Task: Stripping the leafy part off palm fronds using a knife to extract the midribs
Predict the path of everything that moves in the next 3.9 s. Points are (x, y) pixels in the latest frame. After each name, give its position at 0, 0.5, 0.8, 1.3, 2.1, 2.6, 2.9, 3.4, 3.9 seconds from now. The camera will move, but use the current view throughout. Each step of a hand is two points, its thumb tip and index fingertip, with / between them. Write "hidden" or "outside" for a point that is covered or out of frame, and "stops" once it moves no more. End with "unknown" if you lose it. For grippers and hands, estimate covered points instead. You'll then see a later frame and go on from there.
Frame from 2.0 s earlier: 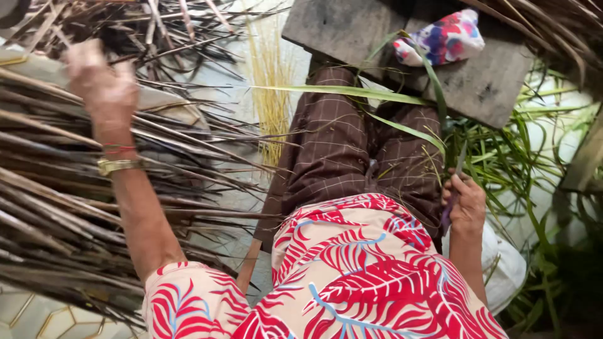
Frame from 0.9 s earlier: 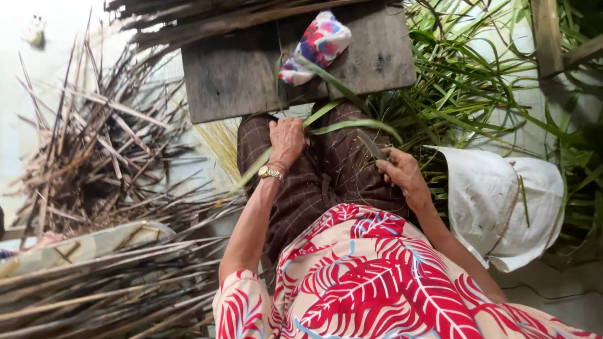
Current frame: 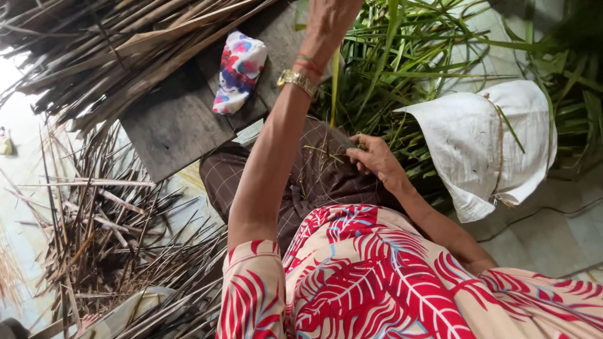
knife with purple handle: (349, 143) (389, 155) (380, 140) (374, 146) (363, 111) (354, 82) (395, 115) (400, 125) (405, 134)
left hand: (353, 6)/outside (307, 63)/(289, 46) (302, 64)/(279, 41) (302, 61)/(276, 36) (303, 60)/(277, 35) stops
right hand: (350, 153)/(345, 149) (384, 152)/(385, 149) (380, 144)/(380, 138) (374, 139)/(373, 142) (325, 86)/(321, 88) (353, 95)/(352, 90) (399, 131)/(400, 126) (393, 139)/(395, 121) (388, 135)/(385, 125)

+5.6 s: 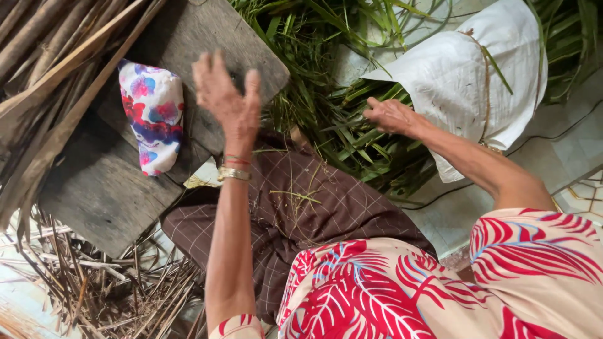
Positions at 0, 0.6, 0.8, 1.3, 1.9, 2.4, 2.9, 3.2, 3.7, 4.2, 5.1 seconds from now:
knife with purple handle: hidden hidden hidden hidden (310, 192) (292, 174) (295, 165) (288, 192) (291, 148) (349, 95) (321, 194)
bunch of long green palm leaflets: (388, 102) (399, 171) (389, 191) (317, 288) (158, 223) (187, 219) (190, 226) stops
single palm leaflet with thin midrib: hidden hidden hidden hidden hidden (176, 201) (161, 232) (141, 272) (241, 166) (312, 116) (279, 124)
left hand: (256, 71)/(221, 52) (372, 139)/(375, 151) (383, 168)/(391, 177) (322, 258)/(324, 228) (229, 278)/(207, 253) (220, 267)/(203, 264) (195, 277)/(192, 274) (197, 296)/(165, 284) (267, 258)/(233, 230) (292, 211)/(292, 194) (271, 205)/(275, 209)
right hand: (377, 112)/(379, 117) (364, 207)/(349, 201) (351, 246)/(331, 240) outside/(308, 329) (317, 221)/(309, 211) (305, 190)/(302, 184) (312, 181)/(306, 169) (301, 205)/(293, 192) (270, 166)/(282, 173) (321, 111)/(336, 121) (369, 199)/(331, 194)

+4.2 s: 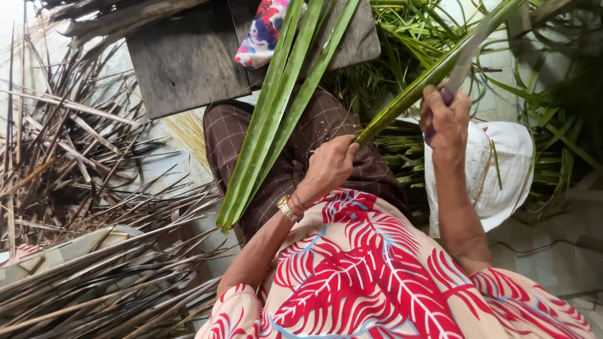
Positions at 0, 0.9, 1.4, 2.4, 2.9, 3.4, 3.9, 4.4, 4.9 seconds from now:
knife with purple handle: (453, 84) (400, 133) (401, 137) (384, 120) (481, 45) outside (438, 116) (421, 95) (434, 81)
single palm leaflet with thin midrib: (424, 83) (410, 70) (409, 73) (394, 62) (438, 86) (462, 77) (446, 58) (463, 56) (423, 22)
left hand: (357, 146)/(356, 142) (352, 128)/(347, 136) (353, 128)/(346, 138) (358, 130)/(350, 134) (326, 149)/(324, 151) (280, 130)/(286, 131) (380, 121)/(383, 112) (397, 120)/(397, 121) (392, 109)/(400, 110)
right hand: (427, 87)/(431, 99) (431, 153)/(411, 133) (433, 152)/(414, 136) (406, 125)/(387, 114) (510, 56)/(498, 44) outside (432, 128)/(421, 130) (401, 103)/(398, 107) (414, 97)/(417, 104)

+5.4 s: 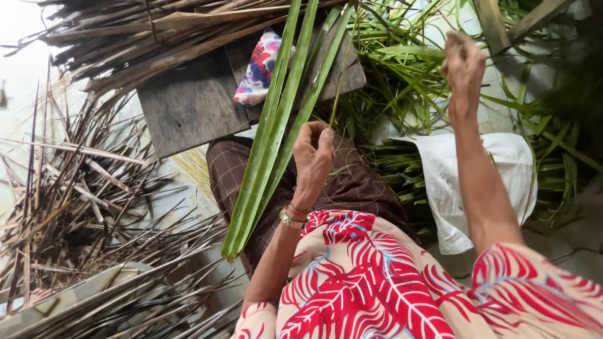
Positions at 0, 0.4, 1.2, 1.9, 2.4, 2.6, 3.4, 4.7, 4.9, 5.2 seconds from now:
knife with purple handle: (384, 119) (359, 139) (340, 135) (386, 100) (411, 85) (416, 82) (436, 85) (336, 123) (354, 129) (350, 131)
single palm leaflet with thin midrib: (341, 75) (372, 64) (375, 70) (389, 76) (392, 91) (371, 112) (308, 128) (364, 62) (362, 61) (359, 65)
left hand: (330, 132)/(330, 131) (338, 136)/(342, 138) (337, 138)/(340, 141) (337, 163)/(339, 164) (297, 201)/(296, 203) (271, 216)/(270, 217) (137, 252)/(137, 252) (331, 134)/(332, 133) (331, 141)/(332, 141) (326, 151)/(326, 150)
right hand: (446, 40)/(448, 29) (367, 151)/(364, 135) (349, 151)/(348, 137) (387, 83)/(384, 75) (413, 69)/(408, 64) (419, 65)/(415, 62) (448, 65)/(446, 61) (340, 132)/(334, 119) (349, 121)/(343, 107) (347, 121)/(341, 108)

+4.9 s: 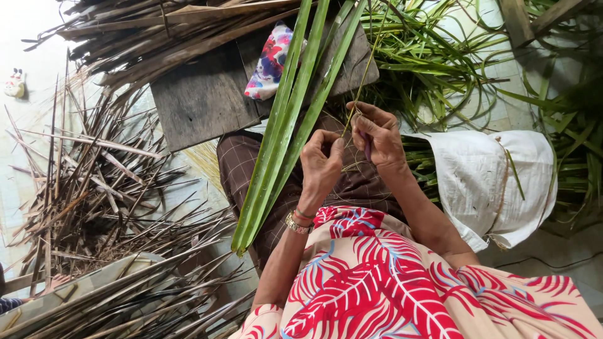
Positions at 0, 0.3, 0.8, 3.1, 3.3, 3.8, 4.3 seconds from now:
knife with purple handle: (363, 127) (359, 129) (371, 113) (441, 57) (441, 92) (426, 86) (363, 133)
single palm leaflet with thin midrib: (371, 58) (368, 63) (372, 81) (90, 196) (142, 173) (256, 121) (297, 137)
left hand: (339, 140)/(340, 140) (333, 150)/(334, 149) (322, 178)/(324, 178) (113, 246)/(108, 244) (144, 202)/(139, 201) (292, 118)/(285, 119) (337, 140)/(331, 135)
right hand: (358, 119)/(352, 104) (356, 119)/(349, 106) (372, 100)/(365, 88) (436, 69)/(449, 57) (434, 96)/(439, 92) (431, 104)/(431, 94) (363, 129)/(353, 117)

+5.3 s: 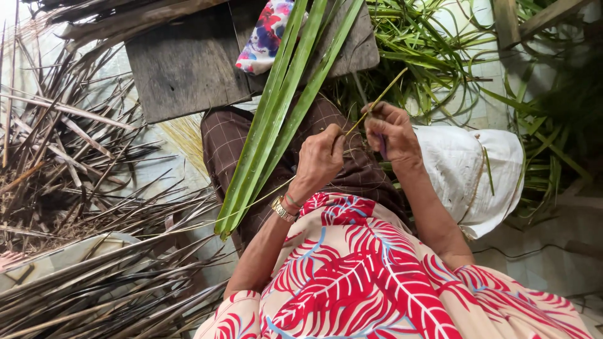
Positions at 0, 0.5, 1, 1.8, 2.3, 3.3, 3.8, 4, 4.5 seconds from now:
knife with purple handle: (370, 115) (413, 98) (357, 123) (436, 92) (373, 123) (348, 138) (405, 121) (410, 130) (369, 143)
single palm leaflet with thin midrib: (297, 177) (281, 194) (291, 181) (286, 188) (299, 178) (293, 182) (285, 194) (286, 190) (295, 176)
left hand: (342, 140)/(342, 141) (326, 152)/(325, 155) (340, 129)/(340, 136) (327, 143)/(329, 147) (344, 140)/(343, 142) (341, 139)/(339, 139) (334, 153)/(334, 156) (332, 148)/(329, 149) (334, 148)/(336, 149)
right hand: (371, 119)/(369, 108) (411, 82)/(409, 76) (357, 129)/(354, 116) (428, 92)/(426, 85) (371, 123)/(367, 113) (348, 140)/(345, 127) (413, 92)/(409, 86) (405, 108)/(401, 100) (364, 135)/(356, 125)

